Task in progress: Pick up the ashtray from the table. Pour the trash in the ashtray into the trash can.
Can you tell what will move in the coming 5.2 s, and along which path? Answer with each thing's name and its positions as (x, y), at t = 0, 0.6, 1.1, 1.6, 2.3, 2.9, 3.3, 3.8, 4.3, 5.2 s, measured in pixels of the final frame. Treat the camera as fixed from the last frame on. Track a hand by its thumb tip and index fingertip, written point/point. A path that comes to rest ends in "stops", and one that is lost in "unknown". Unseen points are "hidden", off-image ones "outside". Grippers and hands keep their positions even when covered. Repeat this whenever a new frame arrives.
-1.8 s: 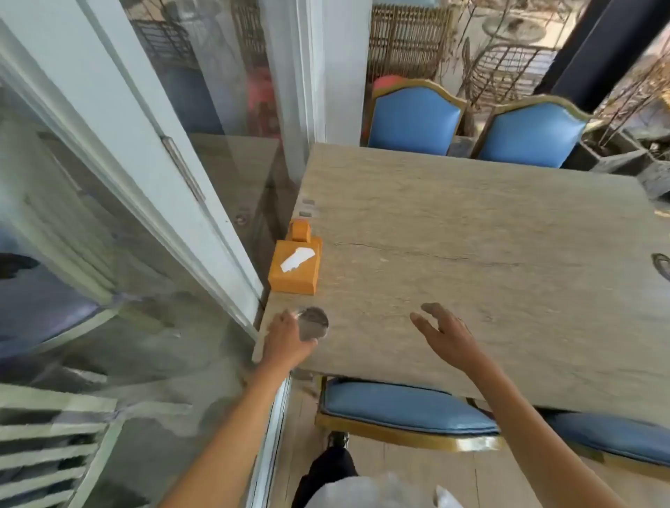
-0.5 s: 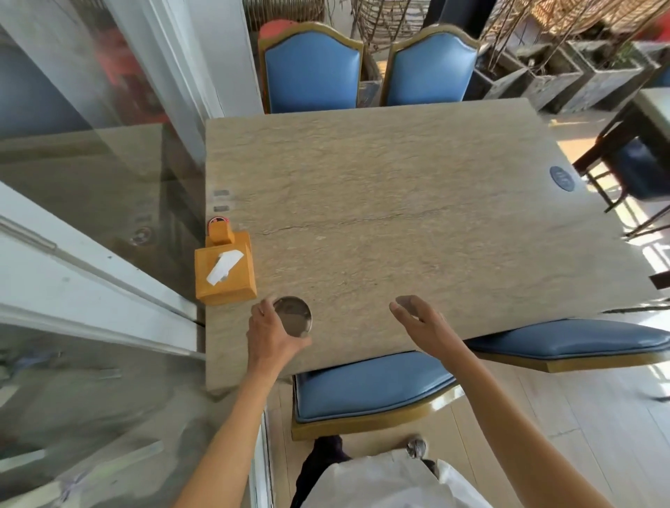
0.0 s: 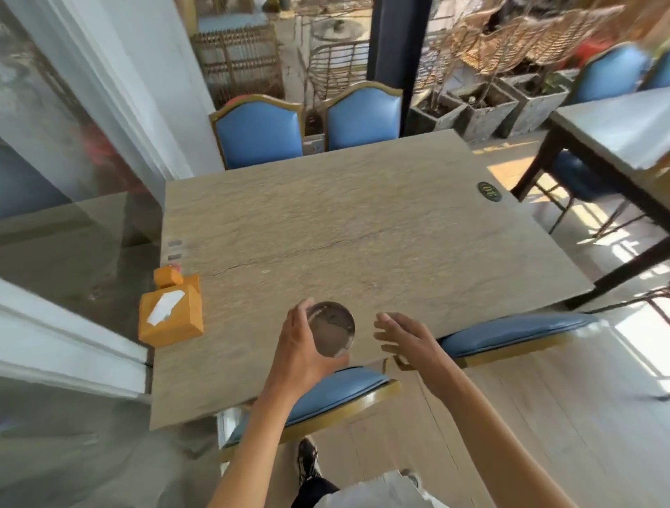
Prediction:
round metal ashtray: (330, 328) (580, 367) outside outside outside outside (658, 174) (606, 175) (560, 203) (513, 234)
left hand: (354, 353)/(313, 298) (618, 416)/(569, 317) outside outside outside (658, 212)/(632, 208) (617, 201)/(594, 204) (583, 204)/(570, 213) (527, 225)/(525, 225) (492, 245)/(486, 246)
right hand: (383, 317)/(375, 319) (611, 363)/(569, 358) outside/(650, 321) outside outside outside (669, 158)/(639, 177) (611, 161)/(593, 178) (559, 198)/(552, 201) (507, 226)/(507, 238)

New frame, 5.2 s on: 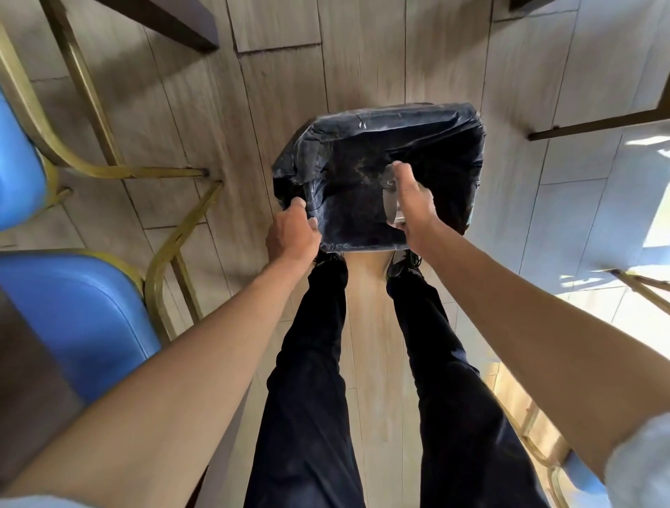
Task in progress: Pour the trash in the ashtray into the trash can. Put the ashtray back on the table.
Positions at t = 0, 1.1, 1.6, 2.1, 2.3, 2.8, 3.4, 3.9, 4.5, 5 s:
round metal ashtray: (393, 195) (365, 212) (367, 211) (399, 197) (424, 186) (400, 201) (485, 269) hidden hidden outside
left hand: (309, 215)/(302, 204) (311, 218)/(304, 209) (310, 217)/(304, 207) (310, 217)/(304, 207) (310, 218)/(305, 207) (313, 216)/(302, 207) (369, 290)/(362, 283) outside unknown
right hand: (389, 164)/(378, 192) (339, 224)/(381, 193) (342, 218)/(383, 192) (387, 173)/(398, 184) (430, 160)/(421, 169) (415, 177)/(395, 190) (537, 237)/(475, 241) unknown

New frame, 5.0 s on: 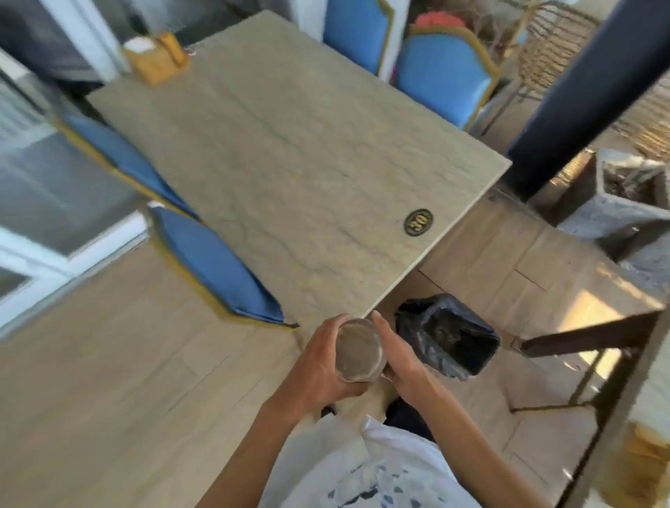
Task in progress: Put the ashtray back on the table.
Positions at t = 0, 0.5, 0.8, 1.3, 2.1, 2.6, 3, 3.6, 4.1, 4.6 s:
round metal ashtray: (359, 350) (213, 349) (148, 313) (64, 233) (53, 144) (131, 139) (162, 147) (207, 136) (216, 132) (262, 112)
left hand: (379, 386)/(355, 314) (243, 371)/(201, 322) (177, 331)/(131, 289) (87, 253)/(57, 212) (46, 166)/(68, 125) (122, 153)/(145, 127) (154, 162)/(171, 136) (200, 150)/(211, 128) (210, 145)/(218, 122) (257, 126)/(262, 105)
right hand: (372, 313)/(352, 338) (239, 308)/(233, 341) (211, 275)/(207, 293) (171, 209)/(166, 217) (148, 184)/(142, 183) (185, 177)/(189, 181) (195, 173)/(205, 182) (212, 149)/(223, 157) (219, 146)/(228, 154) (220, 169)/(248, 159)

